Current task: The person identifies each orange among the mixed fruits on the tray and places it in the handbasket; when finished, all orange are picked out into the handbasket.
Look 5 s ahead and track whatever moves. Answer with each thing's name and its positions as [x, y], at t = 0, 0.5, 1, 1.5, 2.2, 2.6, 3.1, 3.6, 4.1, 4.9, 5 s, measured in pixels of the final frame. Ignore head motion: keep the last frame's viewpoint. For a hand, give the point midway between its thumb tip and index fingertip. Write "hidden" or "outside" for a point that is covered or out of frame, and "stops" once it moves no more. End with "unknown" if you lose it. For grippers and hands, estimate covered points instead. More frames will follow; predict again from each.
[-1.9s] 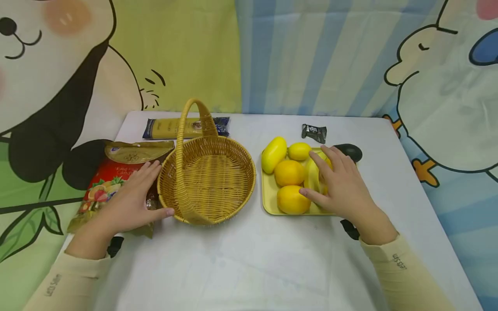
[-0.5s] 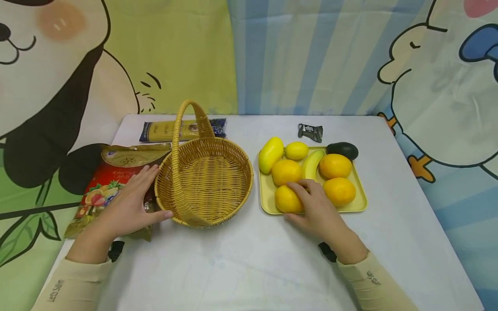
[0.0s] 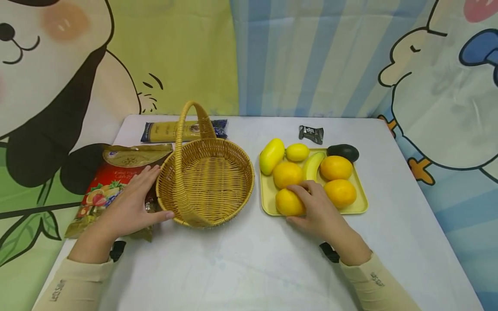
orange: [292, 201] [297, 202] [301, 194] [293, 183] [274, 171] [254, 168] [218, 170] [192, 175] [184, 179] stops
right hand: [287, 205] [293, 206] [296, 196] [289, 185] [268, 174] [249, 170] [211, 171] [189, 178] [178, 179] [173, 181] [173, 181]

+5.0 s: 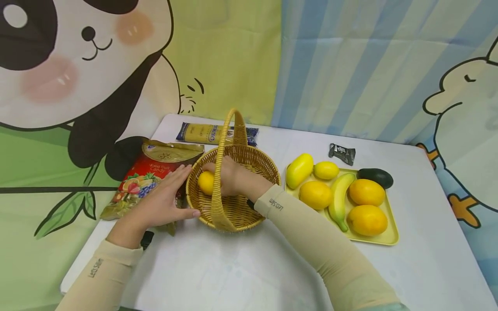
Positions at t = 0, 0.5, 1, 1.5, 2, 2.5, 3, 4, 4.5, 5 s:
right hand: [202, 180] [206, 179] [220, 167] [253, 154] [285, 153] [305, 165] [311, 181] [308, 193] stops

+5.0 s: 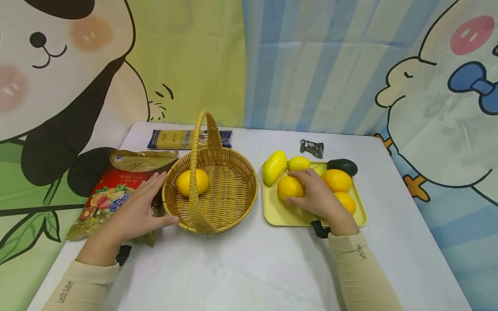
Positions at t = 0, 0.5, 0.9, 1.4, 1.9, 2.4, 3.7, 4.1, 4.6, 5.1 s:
orange: [291, 188] [291, 181] [289, 175] [280, 166] [264, 159] [241, 157] [214, 161] [213, 163] [214, 169] [214, 170]
right hand: [286, 187] [286, 180] [284, 174] [275, 167] [258, 160] [236, 158] [207, 161] [205, 161] [206, 168] [206, 170]

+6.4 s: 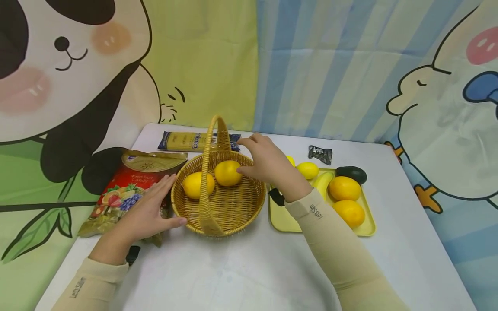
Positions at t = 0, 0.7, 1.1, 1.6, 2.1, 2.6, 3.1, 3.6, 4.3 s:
right hand: [235, 157] [276, 162] [299, 167] [320, 180] [336, 195] [343, 207] [341, 211] [343, 212] [346, 208]

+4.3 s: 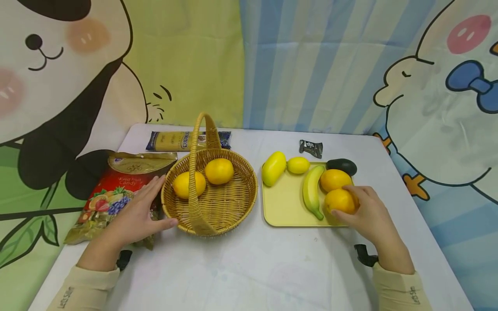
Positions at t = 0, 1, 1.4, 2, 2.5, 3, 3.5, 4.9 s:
orange: [340, 203] [324, 183] [312, 177] [292, 173] [271, 173] [251, 177] [225, 183] [194, 211]
right hand: [337, 201] [321, 182] [309, 175] [287, 172] [265, 173] [243, 177] [218, 184] [184, 211]

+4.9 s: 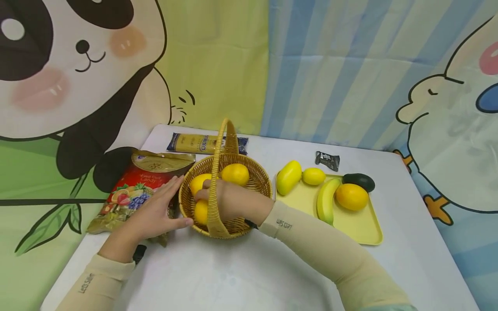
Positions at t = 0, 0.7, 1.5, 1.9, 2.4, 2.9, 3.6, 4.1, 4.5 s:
right hand: [199, 211] [200, 214] [213, 205] [229, 188] [260, 174] [293, 171] [334, 178] [345, 187] [351, 191]

